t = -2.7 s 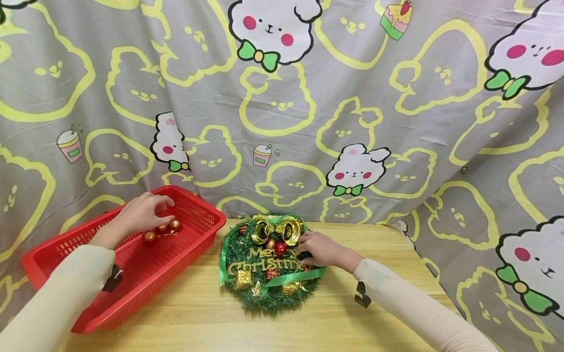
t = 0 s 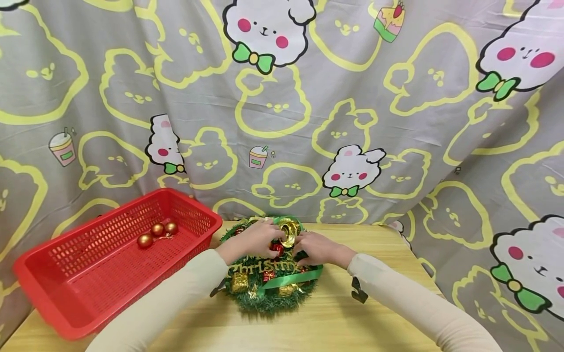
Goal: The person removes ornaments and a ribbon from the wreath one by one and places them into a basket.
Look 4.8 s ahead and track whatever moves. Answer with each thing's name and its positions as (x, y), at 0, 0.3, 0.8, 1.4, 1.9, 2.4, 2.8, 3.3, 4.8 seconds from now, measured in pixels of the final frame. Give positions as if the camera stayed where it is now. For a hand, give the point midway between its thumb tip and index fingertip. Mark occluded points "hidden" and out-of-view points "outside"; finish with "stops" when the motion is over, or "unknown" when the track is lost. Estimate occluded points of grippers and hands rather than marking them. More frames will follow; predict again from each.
shiny red ball ornament: (277, 248) (277, 249) (277, 249) (276, 250) (277, 250) (274, 247) (273, 248) (276, 253) (250, 227)
left hand: (282, 250) (283, 252) (280, 255) (279, 256) (278, 256) (277, 254) (275, 254) (278, 259) (251, 232)

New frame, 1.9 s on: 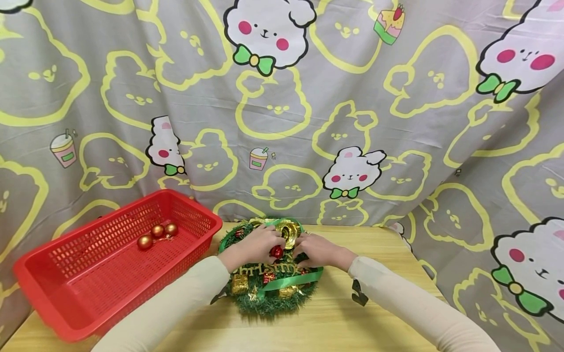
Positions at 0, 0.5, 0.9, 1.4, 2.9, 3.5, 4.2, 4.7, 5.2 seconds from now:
shiny red ball ornament: (277, 251) (274, 249) (273, 249) (276, 255) (250, 229) (216, 214) (187, 210) (173, 213) (164, 217)
left hand: (278, 258) (277, 255) (275, 255) (278, 261) (251, 233) (216, 219) (185, 213) (173, 218) (165, 223)

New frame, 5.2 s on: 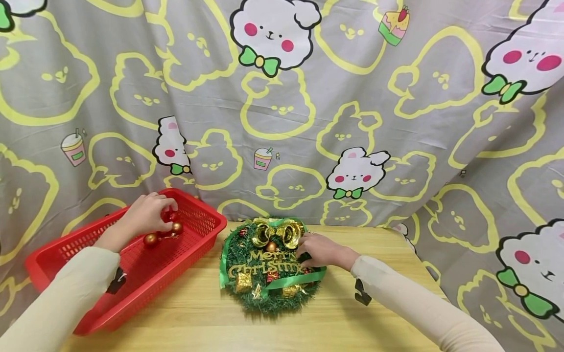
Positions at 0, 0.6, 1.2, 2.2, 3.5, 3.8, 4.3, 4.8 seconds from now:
shiny red ball ornament: (170, 215) (164, 222) (163, 229) (165, 235) stops
left hand: (171, 221) (164, 228) (163, 232) (164, 236) (166, 240) (166, 240) (169, 233) (175, 224)

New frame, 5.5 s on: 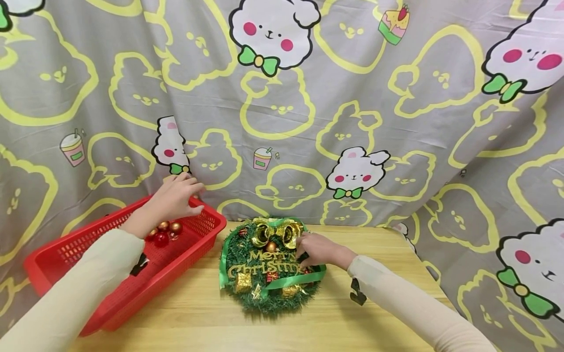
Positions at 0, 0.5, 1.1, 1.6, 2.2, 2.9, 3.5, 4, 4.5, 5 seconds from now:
left hand: (201, 202) (237, 207) (276, 224) (282, 239) (277, 247) stops

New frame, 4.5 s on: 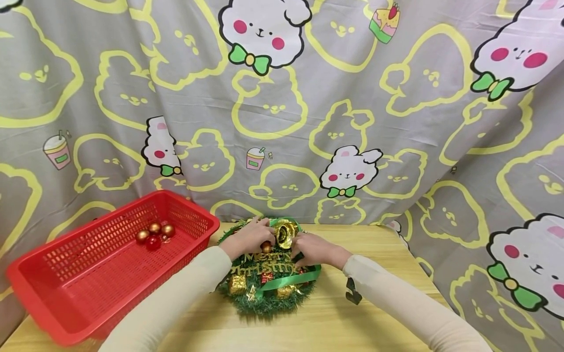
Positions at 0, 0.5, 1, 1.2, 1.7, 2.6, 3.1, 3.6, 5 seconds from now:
gold ball ornament: (266, 247) (266, 245) (267, 246) (268, 245) (267, 240) (254, 226) (240, 219) (220, 213) (170, 216)
left hand: (268, 250) (268, 249) (267, 250) (268, 250) (268, 246) (254, 232) (241, 225) (220, 219) (171, 223)

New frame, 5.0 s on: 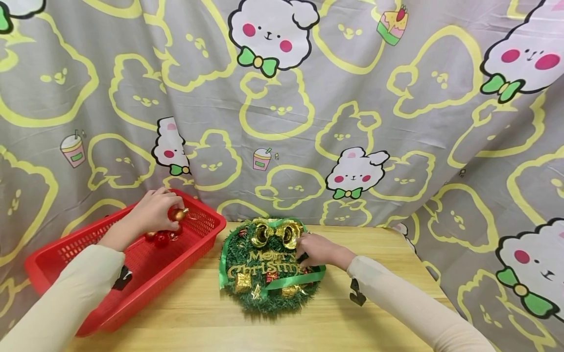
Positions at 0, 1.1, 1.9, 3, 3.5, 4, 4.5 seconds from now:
gold ball ornament: (178, 214) (150, 228) (139, 236) (144, 243) stops
left hand: (179, 221) (149, 234) (139, 238) (143, 247) (143, 248) (143, 246) (149, 236)

